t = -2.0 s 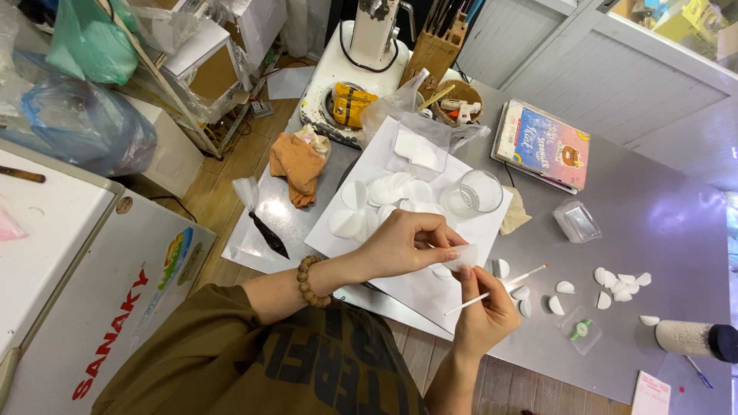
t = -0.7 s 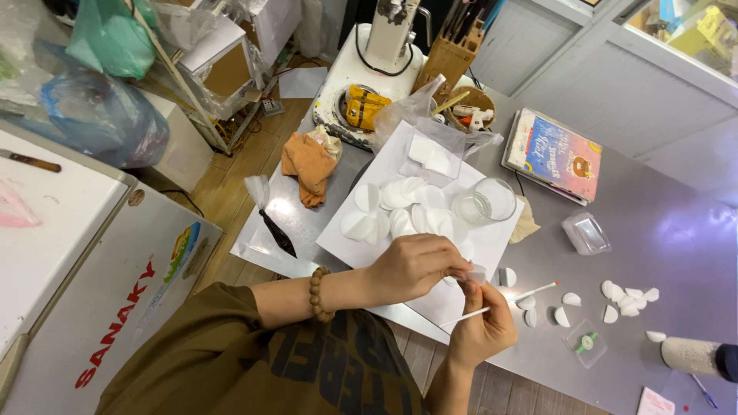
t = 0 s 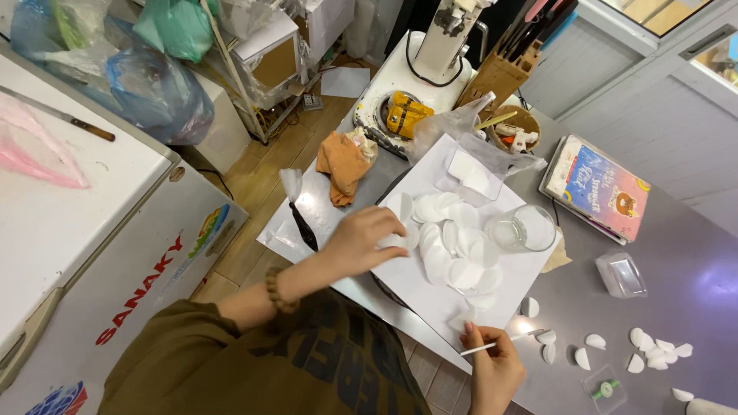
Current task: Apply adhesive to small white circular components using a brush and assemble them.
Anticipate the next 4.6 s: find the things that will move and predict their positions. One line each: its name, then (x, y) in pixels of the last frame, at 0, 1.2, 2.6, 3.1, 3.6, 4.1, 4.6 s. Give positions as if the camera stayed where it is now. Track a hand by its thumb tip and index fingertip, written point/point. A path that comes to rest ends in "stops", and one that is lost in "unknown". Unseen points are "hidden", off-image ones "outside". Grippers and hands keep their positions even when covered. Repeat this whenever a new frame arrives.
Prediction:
thin white paintbrush: (503, 341) (493, 340) (489, 321) (484, 319) (511, 329) (597, 299) (616, 304)
folded white paper disc: (464, 319) (459, 321) (455, 298) (460, 321) (463, 322) (441, 288) (435, 271)
left hand: (406, 255)/(399, 236) (406, 251)/(415, 250) (446, 283)/(455, 272) (447, 296)/(457, 295) (442, 345)/(459, 329) (424, 295)/(442, 273) (416, 262)/(440, 255)
right hand: (469, 325)/(471, 330) (473, 318)/(473, 308) (464, 317)/(467, 300) (485, 331)/(474, 324) (477, 320)/(496, 304) (609, 298)/(585, 262) (600, 284)/(591, 286)

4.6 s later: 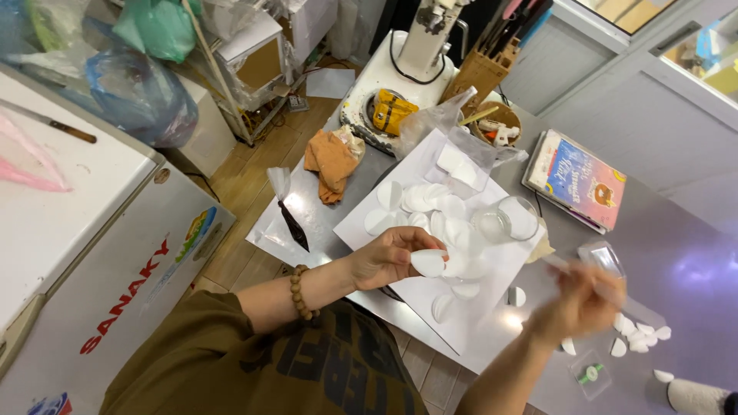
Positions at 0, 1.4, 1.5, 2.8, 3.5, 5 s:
thin white paintbrush: (602, 289) (469, 309) (470, 310) (499, 321) (501, 357) (553, 340)
folded white paper disc: (428, 263) (422, 247) (421, 250) (459, 299) (457, 310) (431, 275)
folded white paper disc: (443, 307) (448, 310) (450, 311) (460, 301) (458, 312) hidden
left hand: (408, 255)/(432, 247) (405, 248)/(425, 231) (406, 252)/(426, 234) (440, 318)/(456, 290) (449, 313)/(450, 298) (425, 266)/(441, 257)
right hand: (586, 270)/(577, 273) (438, 332)/(451, 301) (437, 328)/(456, 312) (454, 320)/(486, 314) (432, 314)/(472, 330) (545, 319)/(538, 297)

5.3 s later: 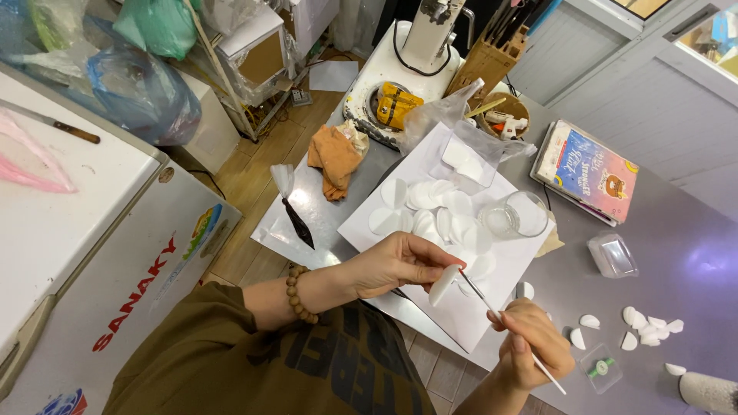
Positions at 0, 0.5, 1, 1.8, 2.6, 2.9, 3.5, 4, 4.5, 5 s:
thin white paintbrush: (511, 330) (504, 345) (507, 350) (492, 375) (531, 330) (521, 327) (514, 323) (519, 320) (511, 330) (509, 324)
folded white paper disc: (444, 285) (440, 283) (439, 285) (437, 290) (501, 332) (475, 307) (469, 293) (469, 293) (467, 293) (467, 288)
left hand: (439, 274)/(456, 265) (435, 272)/(453, 265) (434, 275)/(451, 267) (432, 279)/(450, 269) (451, 261)/(441, 253) (454, 258)/(445, 253) (466, 281)/(460, 276) (467, 284)/(458, 281) (465, 290)/(471, 276) (463, 286)/(468, 276)
right hand: (514, 333)/(510, 313) (501, 339)/(495, 326) (505, 344)/(496, 326) (497, 375)/(482, 357) (510, 334)/(510, 327) (494, 309)/(507, 314) (483, 294)/(502, 319) (481, 291)/(499, 318) (482, 295)/(494, 324) (473, 296)/(498, 318)

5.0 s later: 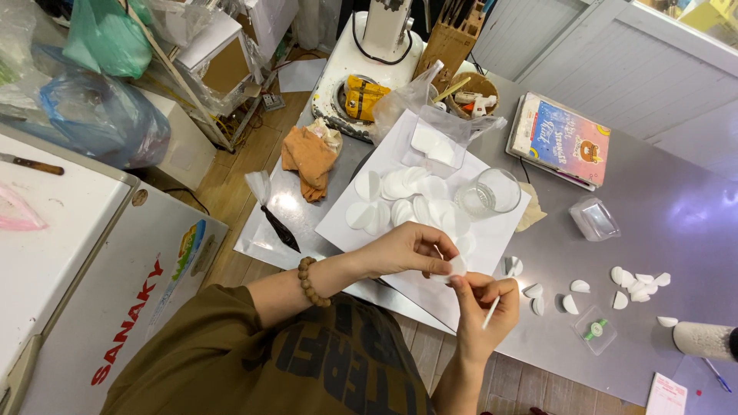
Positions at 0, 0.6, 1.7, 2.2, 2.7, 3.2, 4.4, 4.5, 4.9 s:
thin white paintbrush: (497, 300) (492, 294) (489, 304) (487, 297) (487, 312) (501, 306) (553, 323) (563, 328) (527, 302)
folded white paper disc: (452, 270) (456, 270) (460, 309) (430, 315) (449, 330) (514, 374) (535, 325) (541, 341) (571, 372)
left hand: (447, 268)/(452, 258) (450, 266)/(451, 261) (443, 315)/(471, 274) (438, 322)/(468, 288) (445, 319)/(465, 282) (464, 327)/(478, 297) (385, 238)/(383, 224) (375, 222)/(360, 214) (400, 246)/(385, 247)
right hand: (459, 277)/(485, 296) (455, 276)/(478, 295) (472, 314)/(483, 301) (455, 313)/(474, 306) (465, 324)/(478, 311) (470, 318)/(488, 313) (557, 315)/(550, 310) (566, 318)/(563, 323) (515, 283)/(516, 271)

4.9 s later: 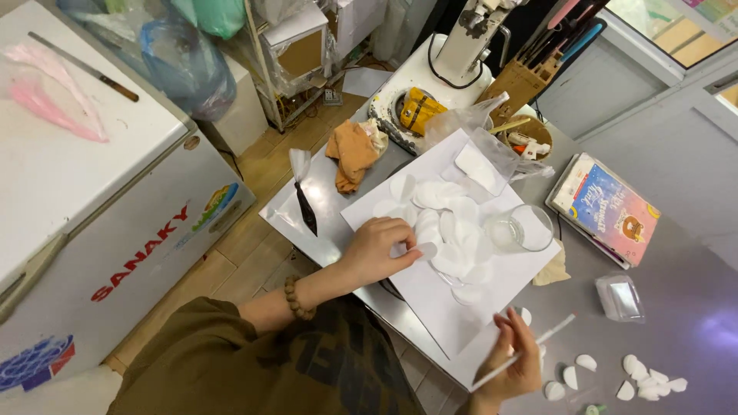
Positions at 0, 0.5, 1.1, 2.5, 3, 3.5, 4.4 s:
thin white paintbrush: (522, 353) (456, 307) (469, 310) (486, 309) (496, 322) (498, 312) (489, 308)
folded white paper disc: (424, 250) (416, 289) (431, 282) (448, 288) (460, 295) (458, 287) (471, 302)
left hand: (417, 253)/(404, 248) (415, 287)/(423, 284) (421, 281)/(411, 261) (435, 276)/(442, 278) (420, 221)/(416, 213) (450, 278)/(460, 276) (459, 289)/(473, 280)
right hand: (516, 329)/(521, 319) (427, 296)/(438, 289) (440, 297)/(448, 293) (462, 295)/(462, 288) (475, 301)/(479, 296) (472, 287)/(476, 282) (498, 309)/(482, 303)

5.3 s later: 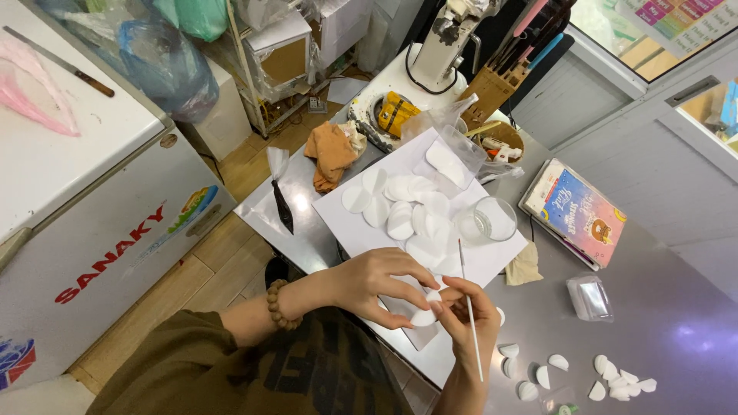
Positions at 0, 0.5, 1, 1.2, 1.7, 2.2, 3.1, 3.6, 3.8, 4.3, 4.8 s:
thin white paintbrush: (470, 310) (527, 227) (564, 285) (500, 338) (497, 329) (523, 236) (457, 304) (465, 297) (460, 307) (486, 315) (472, 324)
folded white paper disc: (427, 309) (400, 273) (404, 269) (414, 276) (414, 282) (409, 282) (399, 282) (399, 285) (399, 284) (406, 284) (444, 323)
left hand: (407, 325)/(420, 310) (384, 276)/(400, 263) (387, 260)/(405, 256) (396, 267)/(414, 263) (398, 276)/(415, 271) (390, 295)/(402, 245) (386, 297)/(423, 240) (388, 301)/(426, 243) (389, 299)/(426, 240) (391, 302)/(430, 241) (424, 335)/(460, 283)
right hand: (435, 304)/(445, 279) (526, 205)/(510, 220) (561, 271)/(546, 269) (501, 344)/(488, 316) (473, 299)/(466, 304) (508, 223)/(520, 231) (441, 288)/(436, 284) (451, 294)/(443, 279) (449, 307)/(438, 292) (471, 320)/(449, 303) (462, 330)/(451, 313)

